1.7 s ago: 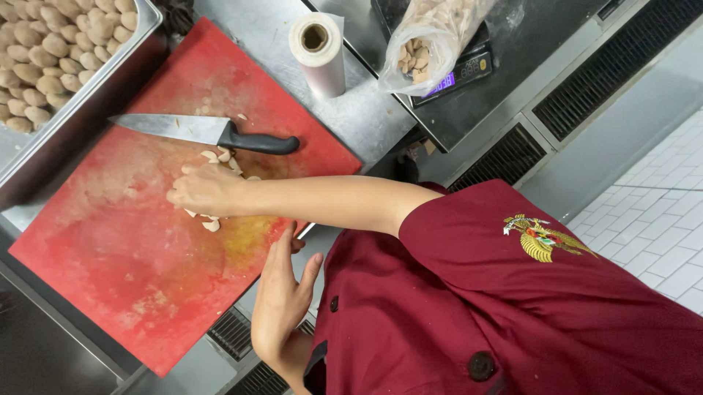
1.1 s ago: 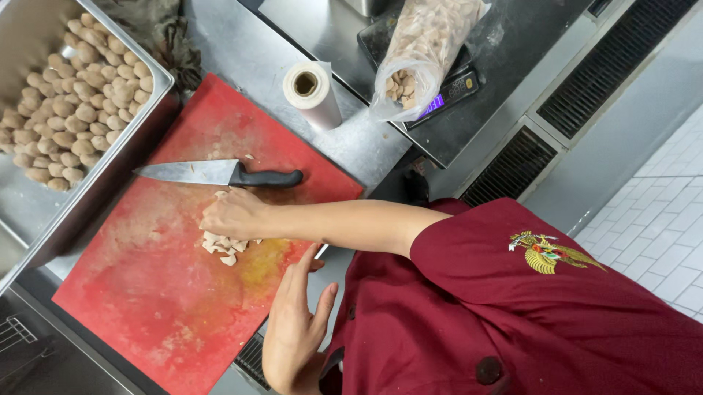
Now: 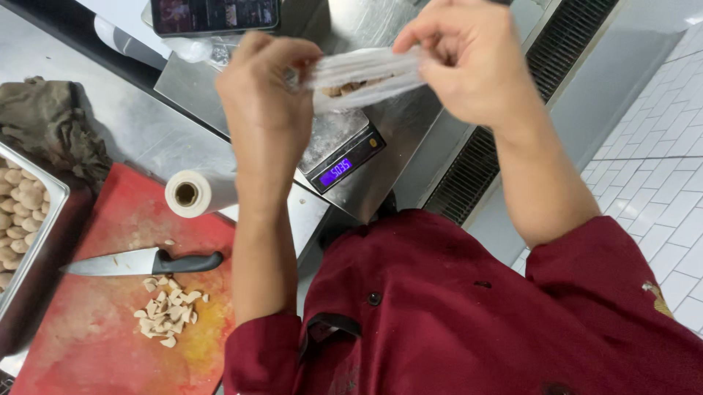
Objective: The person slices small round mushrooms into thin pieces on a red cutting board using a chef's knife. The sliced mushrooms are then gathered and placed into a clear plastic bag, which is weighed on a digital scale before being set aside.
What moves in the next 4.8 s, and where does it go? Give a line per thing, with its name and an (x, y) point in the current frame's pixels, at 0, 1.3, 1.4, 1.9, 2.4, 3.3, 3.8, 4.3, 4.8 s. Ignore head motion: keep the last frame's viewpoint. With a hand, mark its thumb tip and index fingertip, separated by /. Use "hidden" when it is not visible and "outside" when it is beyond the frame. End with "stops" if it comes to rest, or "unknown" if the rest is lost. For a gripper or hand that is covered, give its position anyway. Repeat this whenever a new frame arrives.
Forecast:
clear plastic bag of mushroom slices: (357, 83) (415, 134) (404, 142) (407, 157) (418, 150) (323, 87) (306, 97) (307, 86) (307, 86)
left hand: (304, 74)/(310, 52) (406, 139)/(417, 139) (382, 136)/(397, 133) (370, 143)/(333, 124) (384, 167)/(350, 127) (323, 110)/(322, 112) (306, 115)/(305, 126) (370, 152)/(331, 147) (450, 212)/(440, 206)
right hand: (428, 64)/(407, 51) (431, 111)/(432, 92) (427, 104)/(443, 79) (437, 179)/(392, 132) (452, 167)/(417, 133) (342, 75)/(324, 67) (350, 94)/(339, 69) (376, 95)/(367, 83) (420, 203)/(414, 200)

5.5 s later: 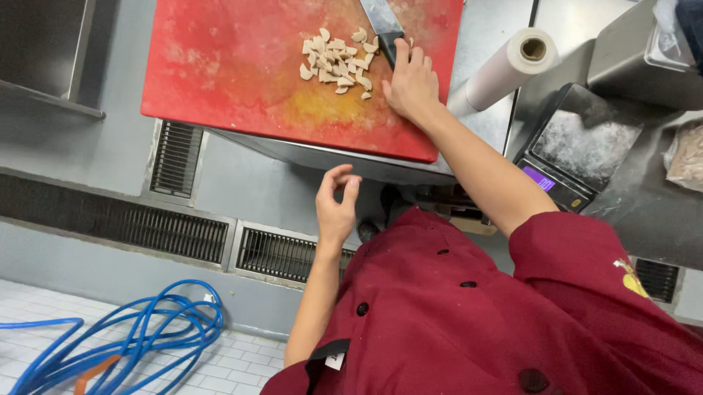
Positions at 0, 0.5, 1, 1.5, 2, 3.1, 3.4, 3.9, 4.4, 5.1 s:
black-handled chef's knife: (386, 24) outside outside outside outside outside outside outside outside outside
pile of mushroom slices: (338, 61) (367, 32) outside outside outside outside stops
left hand: (355, 179)/(349, 168) (370, 25)/outside outside (398, 33)/outside outside outside outside outside (293, 1)/outside outside
right hand: (392, 79)/(401, 38) (456, 63)/(474, 29) (441, 34)/(464, 8) (428, 35)/(452, 14) (433, 26)/outside (431, 39)/(455, 18) (429, 41)/(450, 24) (436, 56)/(475, 25) (372, 56)/(381, 24) (321, 36)/(333, 28)

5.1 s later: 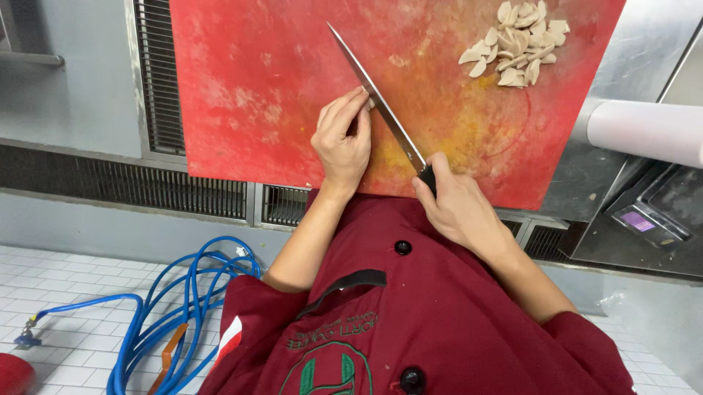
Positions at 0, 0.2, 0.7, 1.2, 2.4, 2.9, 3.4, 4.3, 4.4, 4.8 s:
black-handled chef's knife: (391, 118) (390, 117) (367, 82) (359, 68) (374, 72) (371, 74) (379, 85) (430, 96) (388, 122) (477, 91)
small round mushroom: (368, 103) (368, 100) (372, 95) (384, 98) (358, 97) (355, 101) (355, 99) (414, 110) stops
cut mushroom half: hidden hidden hidden (400, 73) (400, 73) (400, 73) (400, 73) (375, 64) (335, 62) (417, 87)
left hand: (364, 107)/(365, 91) (366, 106)/(364, 92) (373, 106)/(368, 97) (370, 112)/(373, 100) (367, 101)/(368, 92) (368, 103)/(368, 92) (369, 100)/(367, 91) (368, 57)/(375, 58) (316, 48)/(337, 52) (404, 82)/(418, 78)
right hand: (416, 180)/(430, 166) (414, 178)/(429, 165) (398, 143)/(415, 131) (387, 134)/(406, 126) (389, 133)/(408, 117) (381, 123)/(398, 109) (393, 145)/(415, 135) (443, 163)/(455, 157) (419, 177)/(433, 167) (472, 145)/(484, 144)

